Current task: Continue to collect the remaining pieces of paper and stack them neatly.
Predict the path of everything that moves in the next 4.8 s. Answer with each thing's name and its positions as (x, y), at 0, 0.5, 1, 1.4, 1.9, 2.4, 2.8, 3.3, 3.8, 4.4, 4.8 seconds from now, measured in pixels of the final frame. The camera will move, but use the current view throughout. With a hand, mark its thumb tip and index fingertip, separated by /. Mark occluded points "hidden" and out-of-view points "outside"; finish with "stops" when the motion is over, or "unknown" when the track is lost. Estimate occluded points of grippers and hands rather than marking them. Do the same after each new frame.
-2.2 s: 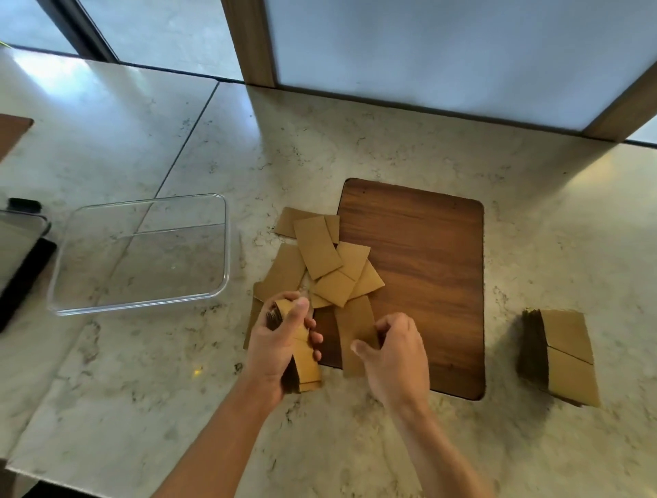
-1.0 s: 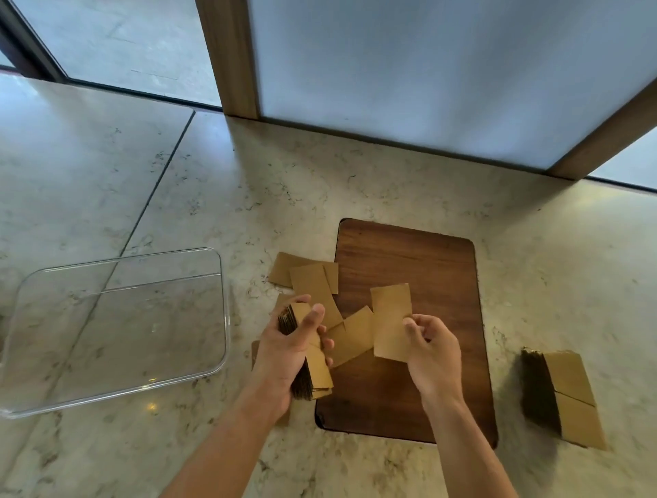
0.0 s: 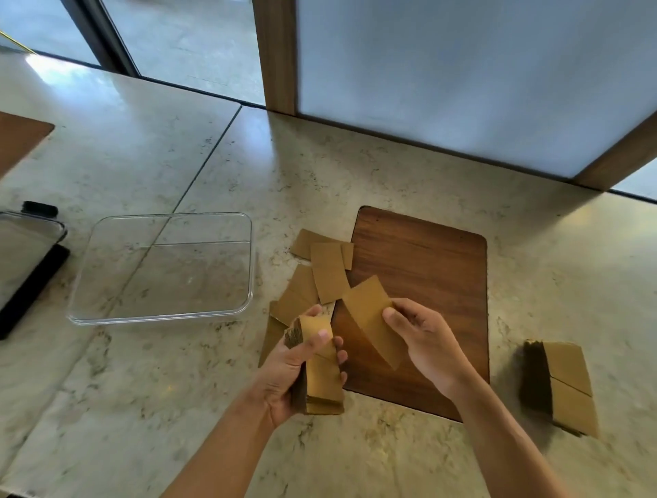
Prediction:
stack of brown paper sleeves: (319, 366) (331, 390) (307, 366) (293, 358) (315, 365) (299, 311) (316, 357) (256, 373) (250, 405) (227, 396) (321, 374)
brown paper sleeve: (375, 319) (331, 373) hidden hidden hidden hidden hidden hidden hidden hidden hidden
brown paper sleeve: (330, 271) (330, 271) (330, 271) (332, 273) (328, 355) hidden hidden hidden hidden hidden hidden
brown paper sleeve: (316, 245) (316, 245) (316, 245) (316, 245) (316, 245) (332, 243) (324, 335) hidden hidden hidden hidden
brown paper sleeve: (297, 295) (297, 295) (297, 295) (297, 295) (297, 295) (297, 295) (297, 295) (312, 307) hidden hidden hidden
brown paper sleeve: (273, 335) (273, 335) (273, 335) (273, 335) (273, 335) (273, 335) (273, 335) (273, 335) (273, 335) (287, 328) (333, 349)
left hand: (336, 337)/(330, 311) (333, 337)/(351, 332) (308, 323)/(346, 329) (295, 314)/(289, 305) (326, 303)/(358, 327) (295, 270)/(311, 271) (318, 299)/(351, 321) (264, 360)/(272, 330) (257, 389)/(266, 358) (225, 356)/(213, 339) (335, 358)/(339, 339)
right hand: (383, 307)/(371, 303) (331, 344)/(346, 295) (331, 331)/(317, 332) (319, 288)/(347, 278) (314, 326)/(307, 289) (331, 244)/(345, 238) (307, 321)/(297, 290) (311, 307)/(328, 292) (304, 329)/(310, 340) (294, 336)/(309, 317) (338, 349)/(336, 316)

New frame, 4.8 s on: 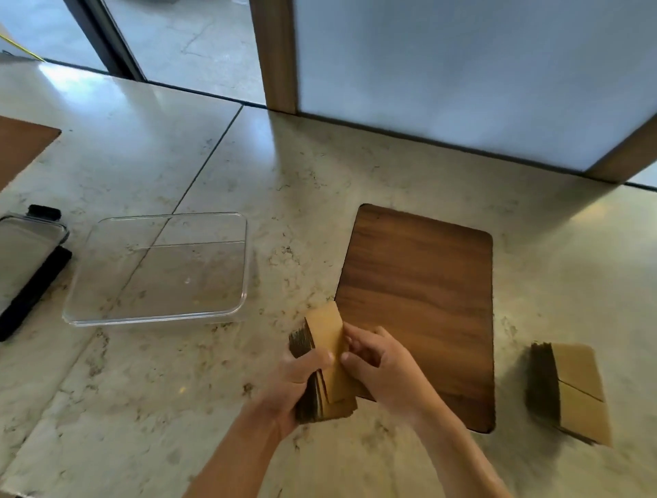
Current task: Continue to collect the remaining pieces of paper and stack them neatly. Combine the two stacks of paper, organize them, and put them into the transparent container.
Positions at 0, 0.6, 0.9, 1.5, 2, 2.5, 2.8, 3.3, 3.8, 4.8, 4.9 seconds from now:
stack of brown paper sleeves: (319, 375) (421, 300) (422, 306) (404, 304) (555, 383) (629, 394) (622, 393) (610, 385) (607, 388) (587, 377) (569, 377)
stack of brown paper sleeves: (571, 391) (571, 391) (571, 391) (571, 391) (571, 391) (571, 391) (571, 391) (571, 391) (576, 410) (565, 385) (550, 381)
left hand: (333, 358)/(339, 339) (405, 315)/(400, 264) (399, 277)/(403, 278) (379, 281)/(391, 285) (607, 296)/(566, 323) (566, 317)/(549, 346) (568, 321)/(588, 365) (579, 324)/(615, 369) (590, 321)/(621, 373) (554, 345)/(564, 366) (536, 345)/(569, 371)
right hand: (338, 349)/(336, 316) (423, 329)/(447, 284) (456, 296)/(454, 292) (437, 303)/(428, 292) (571, 357)/(559, 345) (656, 394)/(642, 375) (630, 388)/(640, 405) (627, 381)/(605, 397) (649, 369)/(598, 372) (595, 403)/(581, 387) (571, 397)/(571, 373)

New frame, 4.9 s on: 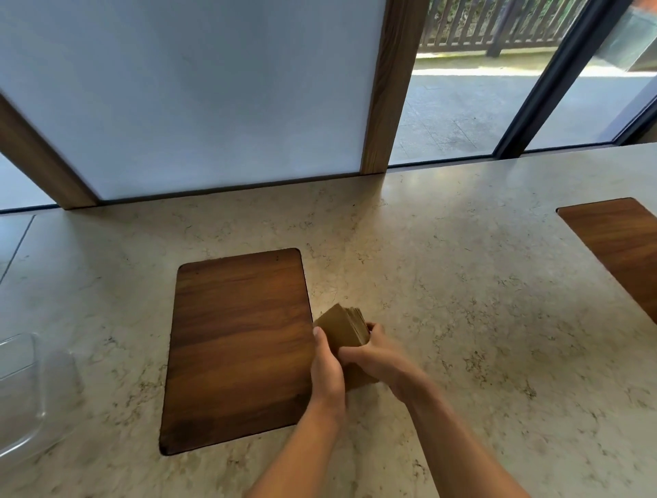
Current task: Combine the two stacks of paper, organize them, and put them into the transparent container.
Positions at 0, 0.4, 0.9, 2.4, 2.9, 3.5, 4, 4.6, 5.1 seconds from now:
stack of brown paper sleeves: (346, 341) (231, 326) (216, 330) (242, 328) (236, 325) (238, 324) (237, 322) (225, 319) (209, 326)
stack of brown paper sleeves: (350, 347) (237, 326) (227, 330) (250, 327) (244, 324) (246, 323) (246, 321) (234, 318) (219, 326)
left hand: (316, 330)/(353, 334) (162, 363)/(167, 345) (208, 321)/(201, 292) (222, 317)/(221, 302) (194, 324)/(207, 298) (232, 341)/(210, 293) (230, 357)/(206, 293) (214, 323)/(201, 300) (199, 326)/(202, 305)
right hand: (335, 359)/(356, 335) (233, 367)/(230, 287) (228, 361)/(213, 287) (246, 373)/(246, 285) (252, 355)/(243, 283) (253, 352)/(246, 288) (247, 353)/(248, 283) (219, 344)/(235, 308) (199, 338)/(226, 306)

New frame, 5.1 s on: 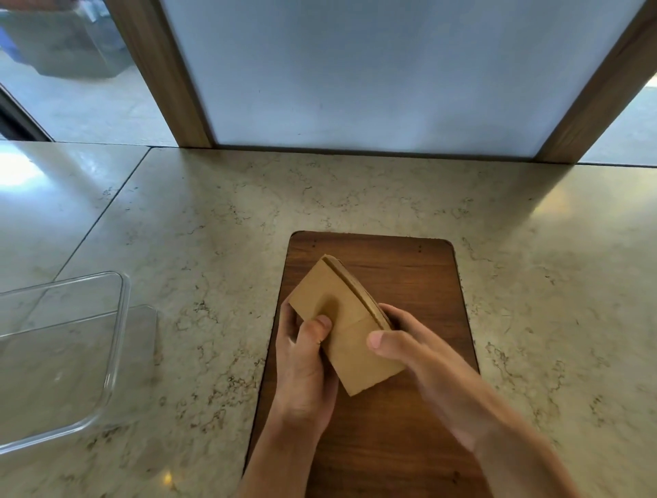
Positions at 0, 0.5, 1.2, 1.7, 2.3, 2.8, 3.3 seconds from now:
stack of brown paper sleeves: (346, 324) (353, 328) (269, 281) (21, 267) outside outside outside
stack of brown paper sleeves: (346, 324) (353, 328) (263, 292) (17, 282) outside outside outside
left hand: (335, 321)/(329, 288) (345, 319)/(334, 289) (232, 245)/(233, 240) outside outside outside outside
right hand: (359, 347)/(364, 298) (347, 340)/(340, 298) (256, 287)/(250, 281) outside/(32, 270) outside outside outside

